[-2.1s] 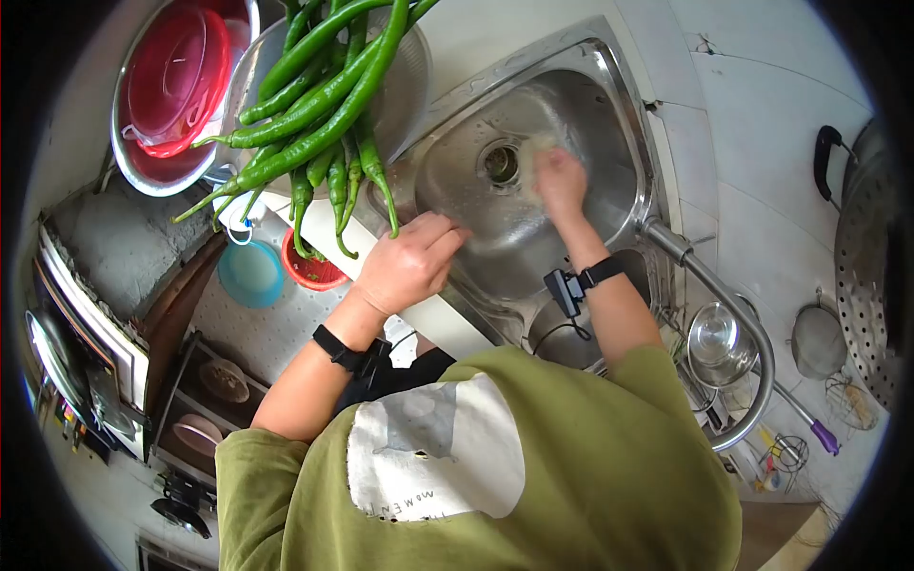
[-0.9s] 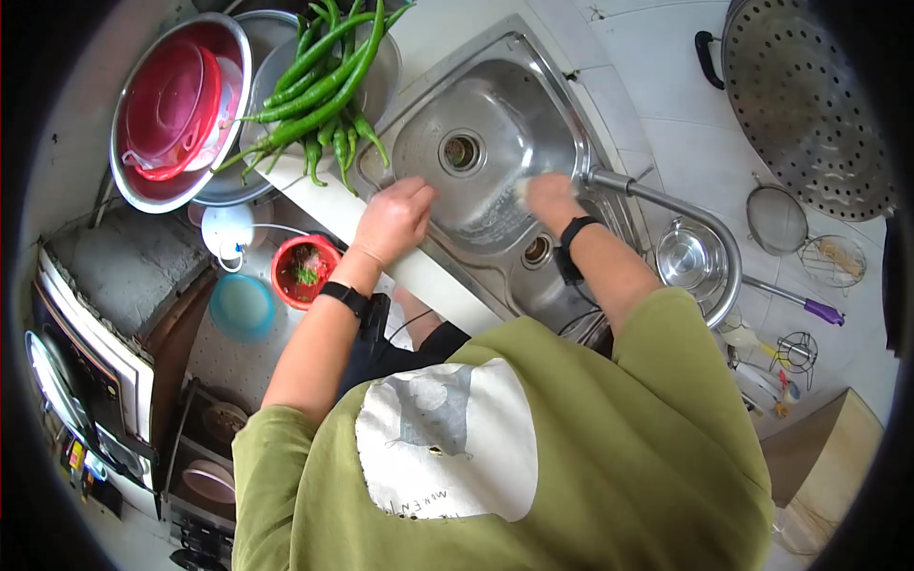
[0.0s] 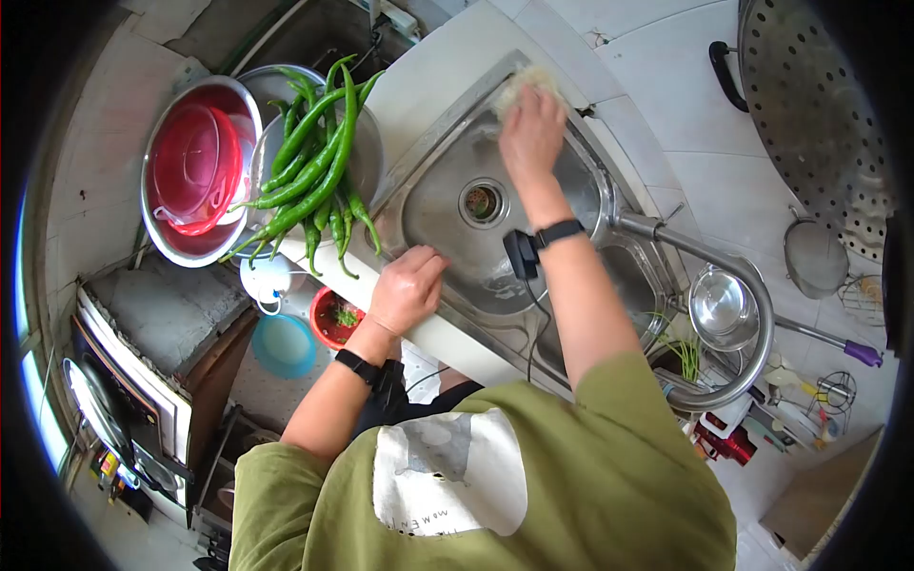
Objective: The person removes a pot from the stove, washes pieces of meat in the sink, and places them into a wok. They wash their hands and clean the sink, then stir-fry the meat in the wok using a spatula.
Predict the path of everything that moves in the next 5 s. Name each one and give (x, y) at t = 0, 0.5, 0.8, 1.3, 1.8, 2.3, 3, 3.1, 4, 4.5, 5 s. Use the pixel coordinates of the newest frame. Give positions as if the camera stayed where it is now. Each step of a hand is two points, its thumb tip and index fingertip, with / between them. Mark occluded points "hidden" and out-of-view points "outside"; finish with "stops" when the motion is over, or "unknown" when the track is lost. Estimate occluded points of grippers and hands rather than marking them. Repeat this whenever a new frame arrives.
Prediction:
yellowish scrubbing cloth: (526, 86) (426, 233) (500, 269) (526, 235) (526, 219) (527, 233) (519, 245) (531, 250) (532, 263) (525, 301) (525, 307)
left hand: (435, 274)/(446, 264) (430, 273)/(431, 272) (462, 252)/(460, 245) (521, 223)/(537, 218) (527, 228)/(542, 225) (522, 221)/(533, 227) (526, 256)/(516, 250) (537, 268)/(531, 254) (531, 226)/(538, 229) (532, 238)/(553, 238) (520, 291)/(537, 269)
right hand: (520, 108)/(530, 92) (432, 262)/(416, 251) (506, 274)/(502, 272) (521, 237)/(527, 213) (525, 229)/(521, 215) (519, 269)/(509, 245) (482, 272)/(482, 235) (487, 266)/(486, 231) (554, 238)/(530, 222) (517, 238)/(508, 216) (487, 267)/(479, 260)

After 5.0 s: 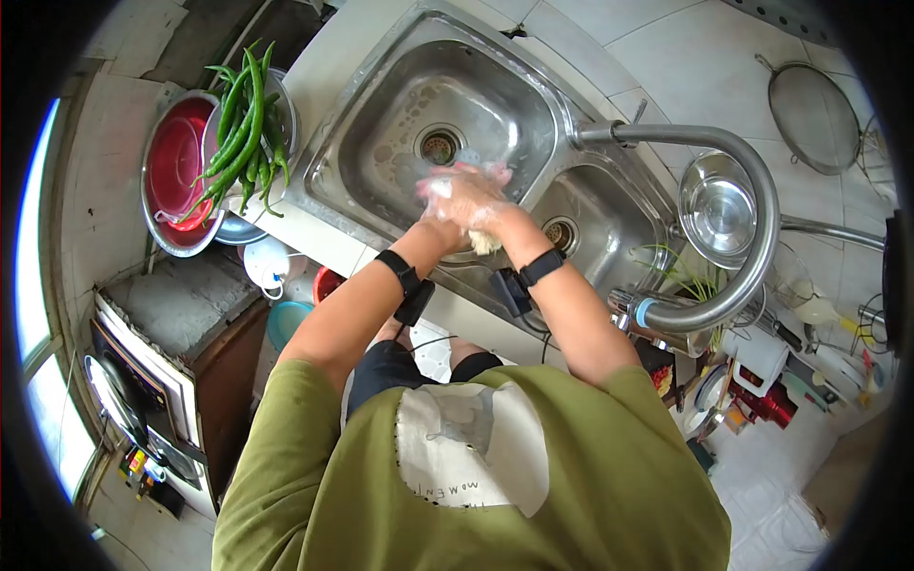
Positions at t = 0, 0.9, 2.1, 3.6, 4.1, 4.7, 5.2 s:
yellowish scrubbing cloth: (483, 240) (458, 249) (449, 172) hidden hidden hidden (483, 187)
curved steel faucet with water filter: (758, 171) (758, 171) (715, 148) (743, 162) stops
left hand: (474, 223)/(491, 198) (463, 152)/(482, 144) (463, 171)/(468, 173) (511, 186)/(502, 172) (474, 174)/(473, 169) (451, 167)/(458, 152) (466, 169)/(470, 174)
right hand: (429, 200)/(427, 198) (467, 162)/(464, 149) (625, 265)/(643, 236) (609, 141)/(592, 161) (469, 156)/(456, 159) (460, 169)/(441, 155) (465, 212)/(460, 207)

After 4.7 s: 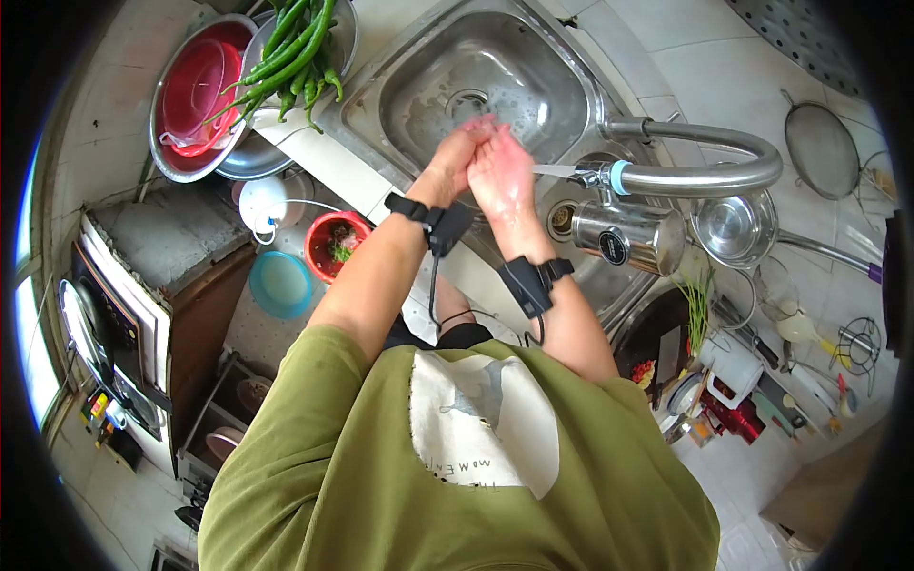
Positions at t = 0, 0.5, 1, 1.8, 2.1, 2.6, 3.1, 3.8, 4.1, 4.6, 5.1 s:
yellowish scrubbing cloth: hidden (517, 150) hidden hidden hidden (530, 160) (523, 170) (510, 159) (508, 163) (516, 170) (523, 176)
left hand: (492, 126)/(499, 114) (505, 131)/(507, 137) (532, 166)/(514, 132) (519, 160)/(518, 145) (516, 184)/(524, 176) (552, 177)/(551, 172) (518, 205)/(517, 198) (497, 197)/(503, 184) (482, 183)/(489, 170) (445, 179)/(446, 173) (523, 187)/(518, 181)
right hand: (503, 127)/(486, 112) (495, 171)/(491, 166) (488, 141)/(490, 127) (479, 144)/(496, 142) (497, 134)/(488, 138) (534, 191)/(536, 186) (678, 180)/(630, 148) (549, 170)/(516, 162) (526, 184)/(526, 169) (529, 178)/(531, 166) (543, 171)/(528, 164)

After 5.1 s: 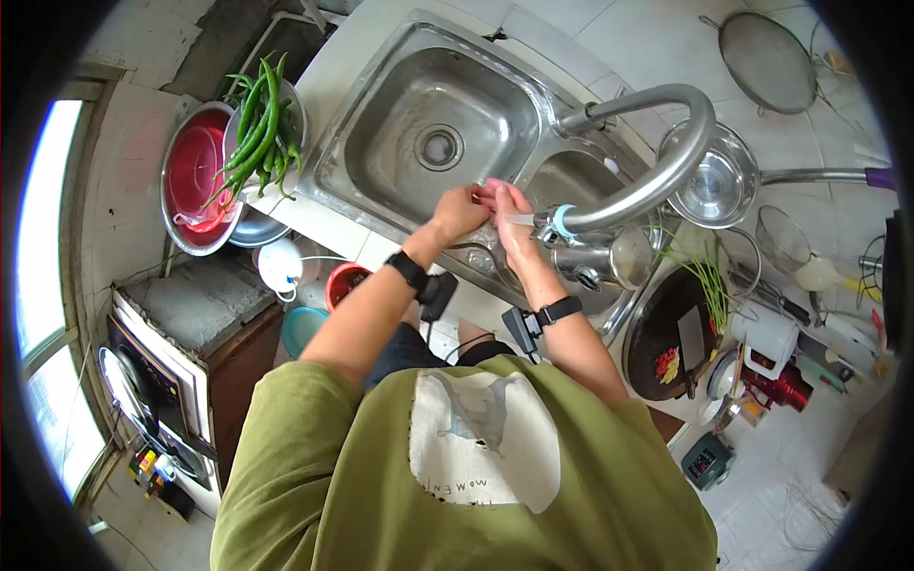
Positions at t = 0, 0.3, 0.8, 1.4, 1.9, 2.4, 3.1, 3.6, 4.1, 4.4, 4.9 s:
yellowish scrubbing cloth: (486, 194) (491, 196) (487, 200) (474, 185) (461, 169) hidden hidden hidden (460, 154) (423, 128) (440, 70)
curved steel faucet with water filter: (700, 111) (700, 111) (700, 111) (673, 97) (683, 93) (683, 93) (683, 93) (692, 94) (613, 22) outside outside
left hand: (491, 205)/(487, 200) (501, 202)/(485, 192) (485, 209)/(483, 196) (487, 190)/(484, 162) (478, 161)/(474, 153) (448, 162)/(482, 163) (463, 169)/(477, 167) (508, 177)/(500, 135) (450, 167)/(455, 149) (417, 118)/(422, 106) (381, 123)/(394, 118)
right hand: (500, 185)/(487, 182) (509, 197)/(502, 193) (538, 208)/(536, 206) (585, 163)/(556, 152) (481, 153)/(479, 144) (459, 164)/(460, 157) (459, 163)/(447, 167) (565, 159)/(549, 144) (562, 121)/(536, 100) (486, 77)/(476, 80) (449, 70)/(448, 60)

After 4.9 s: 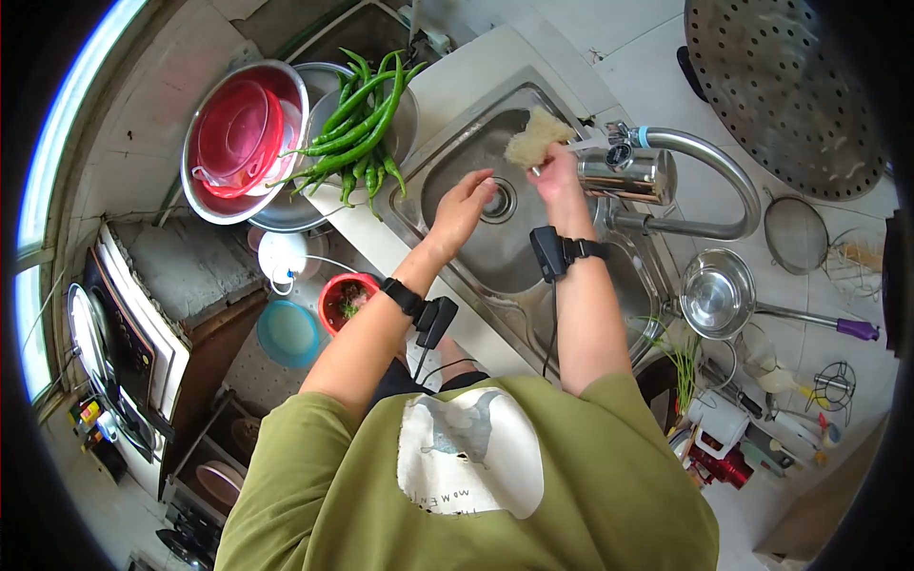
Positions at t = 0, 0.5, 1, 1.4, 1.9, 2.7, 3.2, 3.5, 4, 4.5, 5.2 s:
yellowish scrubbing cloth: (537, 138) (563, 124) (553, 128) (551, 131) (527, 146) (522, 86) (522, 149) (522, 84) (409, 183) (465, 279) (550, 87)
left hand: (493, 180)/(494, 174) (556, 128)/(561, 127) (549, 153)/(550, 133) (560, 159)/(558, 148) (523, 177)/(530, 157) (425, 222)/(436, 207) (422, 225)/(433, 216) (424, 226)/(432, 218) (387, 258)/(393, 245) (408, 264)/(415, 253) (466, 239)/(464, 236)
right hand: (546, 143)/(546, 131) (564, 132)/(546, 125) (558, 117)/(530, 113) (563, 124)/(550, 135) (532, 150)/(532, 148) (526, 105)/(528, 91) (523, 145)/(519, 145) (522, 88)/(527, 81) (421, 188)/(426, 168) (480, 295)/(476, 279) (553, 129)/(544, 101)

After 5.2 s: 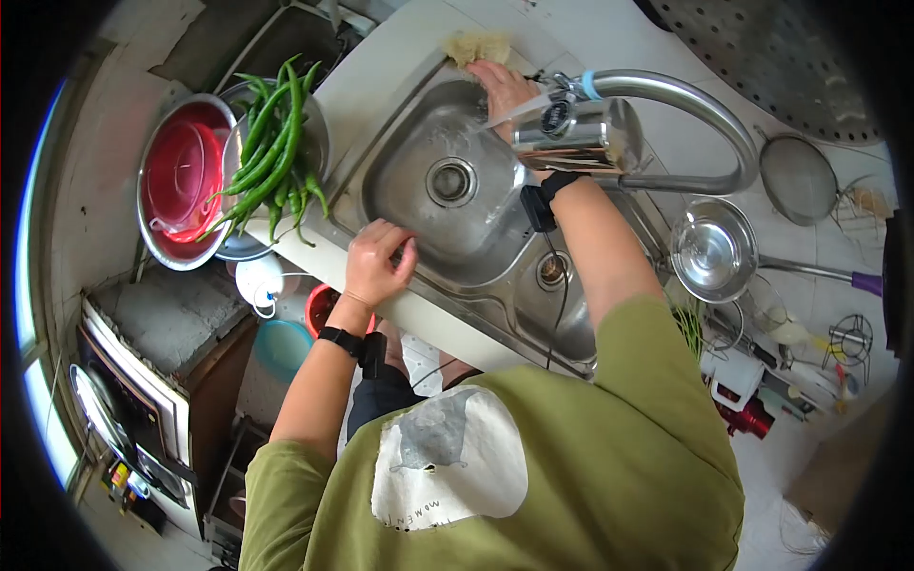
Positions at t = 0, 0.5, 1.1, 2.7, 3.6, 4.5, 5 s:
yellowish scrubbing cloth: (477, 49) (544, 200) (493, 68) (438, 88) (398, 100) (359, 231) (544, 219)
curved steel faucet with water filter: (714, 108) (714, 108) (714, 108) (714, 108) (714, 108) (714, 108) (736, 179)
left hand: (411, 242)/(409, 239) (416, 244)/(413, 242) (408, 243)/(405, 242) (405, 244)/(402, 242) (408, 246)/(404, 246) (351, 300)/(352, 293) (594, 75)/(602, 71)
right hand: (490, 95)/(473, 66) (540, 208)/(544, 198) (481, 78)/(488, 65) (434, 79)/(440, 72) (411, 116)/(411, 101) (364, 259)/(358, 241) (549, 244)/(542, 224)

